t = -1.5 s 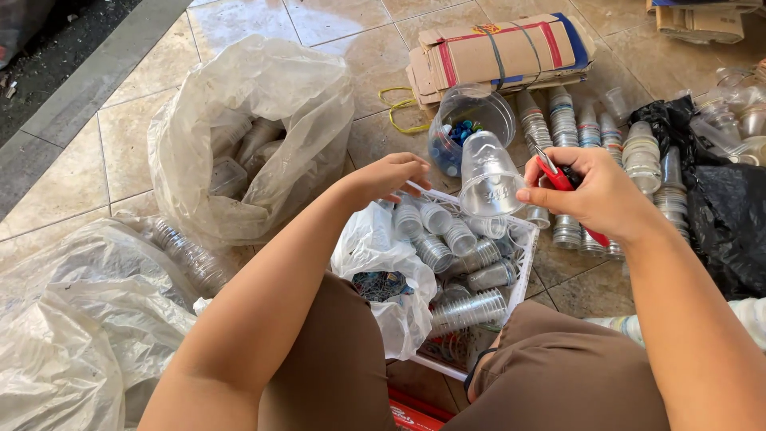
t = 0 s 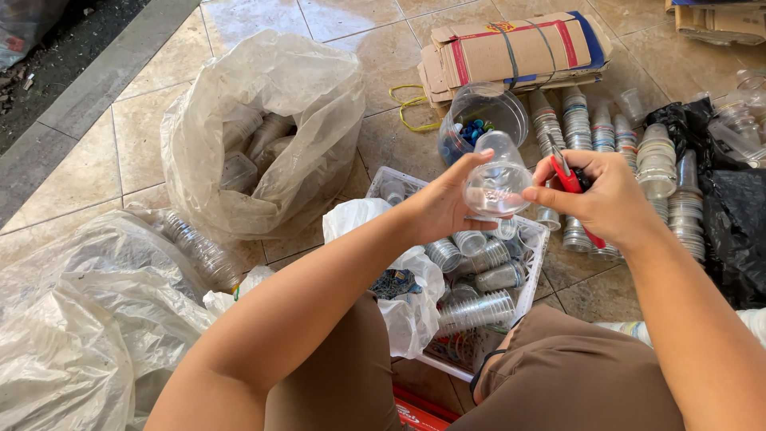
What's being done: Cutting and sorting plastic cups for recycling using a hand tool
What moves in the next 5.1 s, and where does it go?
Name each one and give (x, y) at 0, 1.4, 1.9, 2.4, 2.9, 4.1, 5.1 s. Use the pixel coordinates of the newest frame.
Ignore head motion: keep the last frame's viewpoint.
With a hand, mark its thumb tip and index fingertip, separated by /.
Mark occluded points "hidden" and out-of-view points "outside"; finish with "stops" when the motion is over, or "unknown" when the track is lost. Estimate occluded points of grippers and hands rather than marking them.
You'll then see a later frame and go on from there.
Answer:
clear plastic cup: (498, 180) (484, 166) (480, 151) (476, 144) (475, 144) (470, 139) (472, 137)
red utility knife: (573, 193) (599, 202) (576, 233) (561, 245) (560, 255) (549, 257) (549, 258)
left hand: (481, 155)/(508, 176) (496, 205)/(454, 129) (467, 140)/(500, 150) (454, 133)/(492, 137) (456, 136)/(484, 134) (451, 141)/(481, 137) (459, 150)/(464, 129)
right hand: (531, 198)/(540, 191) (593, 153)/(563, 162) (568, 179)/(553, 195) (549, 182)/(530, 194) (545, 183)/(522, 195) (534, 182)/(512, 199) (537, 181)/(514, 197)

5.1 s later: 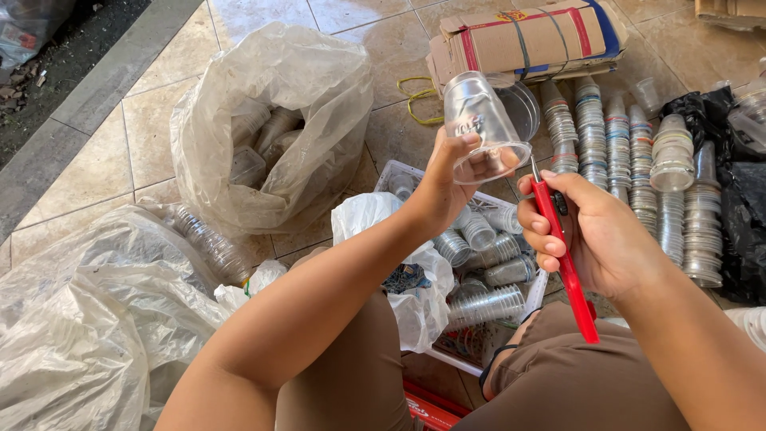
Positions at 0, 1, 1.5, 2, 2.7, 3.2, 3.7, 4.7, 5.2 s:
left hand: (469, 141)/(473, 119) (474, 139)/(464, 120) (482, 142)/(474, 127) (482, 141)/(469, 121) (488, 144)/(471, 129) (489, 149)/(467, 132) (486, 149)/(463, 136) (478, 139)/(452, 123) (482, 142)/(447, 120)
right hand: (550, 173)/(526, 190) (549, 178)/(528, 195) (554, 175)/(532, 194) (549, 179)/(530, 197) (546, 178)/(529, 194) (542, 179)/(527, 196) (540, 180)/(524, 197) (543, 182)/(524, 198) (536, 185)/(523, 203)

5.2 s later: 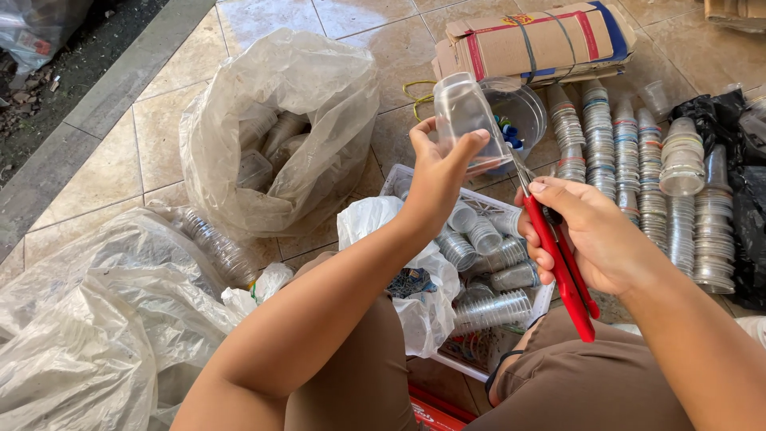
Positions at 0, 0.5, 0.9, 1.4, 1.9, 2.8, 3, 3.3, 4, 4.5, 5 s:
clear plastic cup: (468, 125) (473, 129) (473, 126) (474, 129) (474, 132) (483, 133) (473, 130) (466, 126) (473, 138) (487, 147) (486, 135)
left hand: (482, 142)/(448, 120) (466, 135)/(446, 120) (467, 136)/(444, 116) (473, 140)/(443, 114) (492, 147)/(437, 111) (476, 139)/(443, 116) (478, 134)/(449, 115) (482, 136)/(435, 110) (490, 145)/(432, 120) (474, 145)/(469, 128) (495, 153)/(451, 124)

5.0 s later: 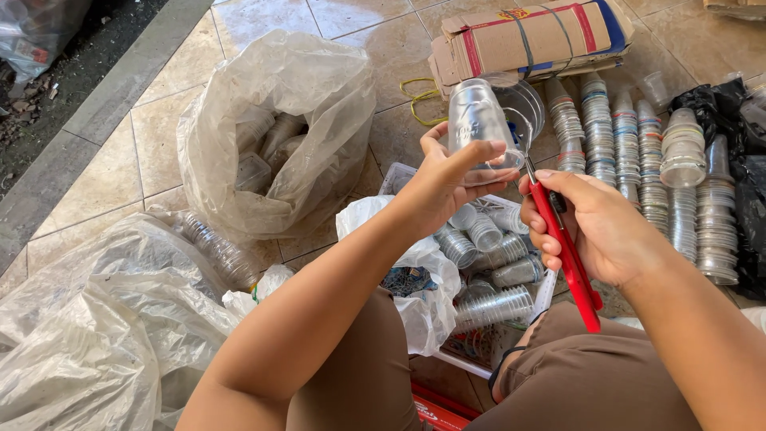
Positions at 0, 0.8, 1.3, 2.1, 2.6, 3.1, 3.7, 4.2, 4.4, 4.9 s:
clear plastic cup: (482, 132) (474, 127) (474, 124) (470, 119) (472, 120) (468, 120) (464, 121) (460, 121) (462, 119) (472, 124)
left hand: (491, 150)/(448, 122) (500, 156)/(429, 119) (480, 144)/(432, 115) (485, 145)/(432, 111) (484, 143)/(432, 112) (484, 145)/(424, 114) (479, 142)/(421, 114) stops
right hand: (547, 173)/(527, 189) (535, 179)/(521, 197) (536, 179)/(522, 196) (530, 184)/(518, 202) (537, 180)/(523, 197) (533, 181)/(523, 198) (528, 184)/(522, 200) (528, 184)/(522, 202) (530, 183)/(519, 200) (539, 178)/(523, 195)

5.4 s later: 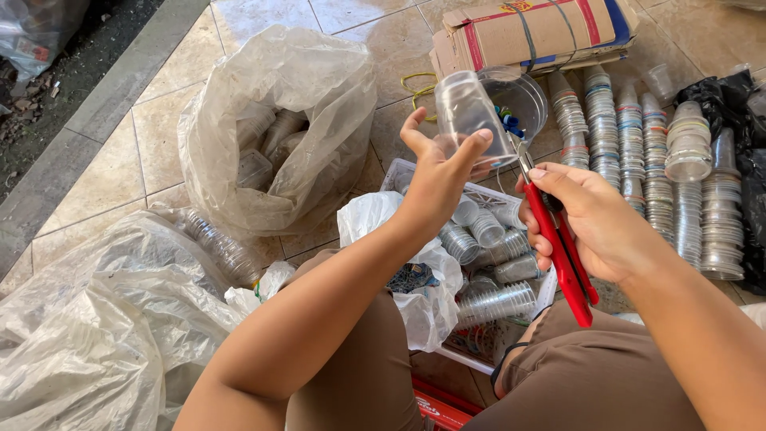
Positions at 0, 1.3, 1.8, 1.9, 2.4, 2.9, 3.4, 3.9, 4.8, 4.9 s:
clear plastic cup: (473, 121) (484, 134) (480, 183) (478, 185) (449, 179) (359, 151) (359, 156) (415, 164) (464, 138) (471, 137)
red utility knife: (557, 239) (580, 200) (560, 215) (559, 214) (545, 225) (469, 270) (478, 260) (519, 252) (552, 260) (557, 261)
left hand: (479, 137)/(420, 113) (484, 145)/(442, 124) (455, 154)/(482, 162) (452, 153)/(476, 163) (438, 169)/(412, 145) (373, 165)/(313, 128) (359, 163)/(322, 135) (389, 157)/(404, 143) (440, 150)/(435, 115) (448, 149)/(440, 112)
right hand: (537, 174)/(526, 191) (544, 181)/(542, 154) (522, 196)/(524, 194) (521, 197)/(521, 195) (508, 218)/(508, 216) (440, 277)/(445, 276) (436, 257)/(435, 248) (502, 194)/(485, 206) (532, 185)/(510, 198) (538, 183)/(517, 198)

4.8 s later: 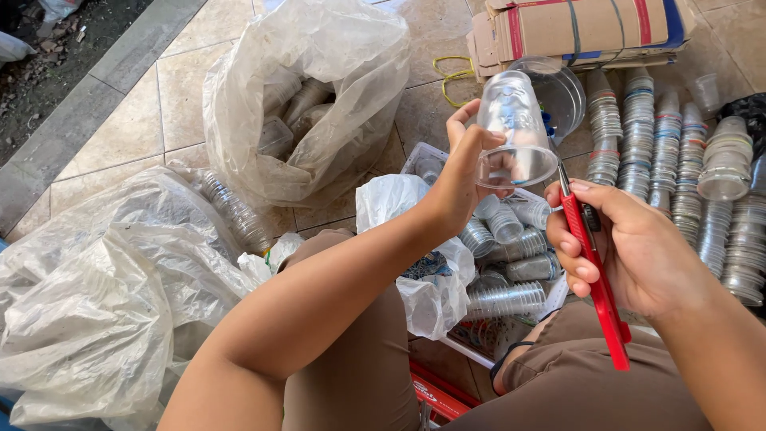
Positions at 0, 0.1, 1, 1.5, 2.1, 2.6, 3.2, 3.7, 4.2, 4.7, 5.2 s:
clear plastic cup: (513, 129) (521, 129) (531, 117) (530, 123) (537, 129) (536, 109) (536, 115) (535, 124) (527, 119) (520, 120) (507, 112)
red utility knife: (592, 268) (598, 270) (603, 260) (608, 247) (621, 242) (648, 175) (629, 179) (610, 182) (609, 187) (605, 223) (599, 241)
left hand: (489, 139)/(484, 101) (498, 139)/(489, 99) (525, 144)/(483, 70) (505, 113)/(500, 86) (508, 107)/(531, 109) (539, 125)/(480, 83) (552, 132)/(479, 86) (552, 139)/(483, 91) (545, 129)/(463, 86) (534, 126)/(463, 88) (520, 122)/(452, 81)
right hand: (582, 187)/(556, 199) (589, 186)/(563, 199) (602, 176)/(574, 189) (612, 170)/(582, 186) (629, 163)/(597, 178) (635, 175)/(631, 163) (615, 176)/(624, 166) (597, 182)/(605, 174) (591, 184)/(591, 182) (579, 193)/(570, 196) (571, 198)/(561, 199)

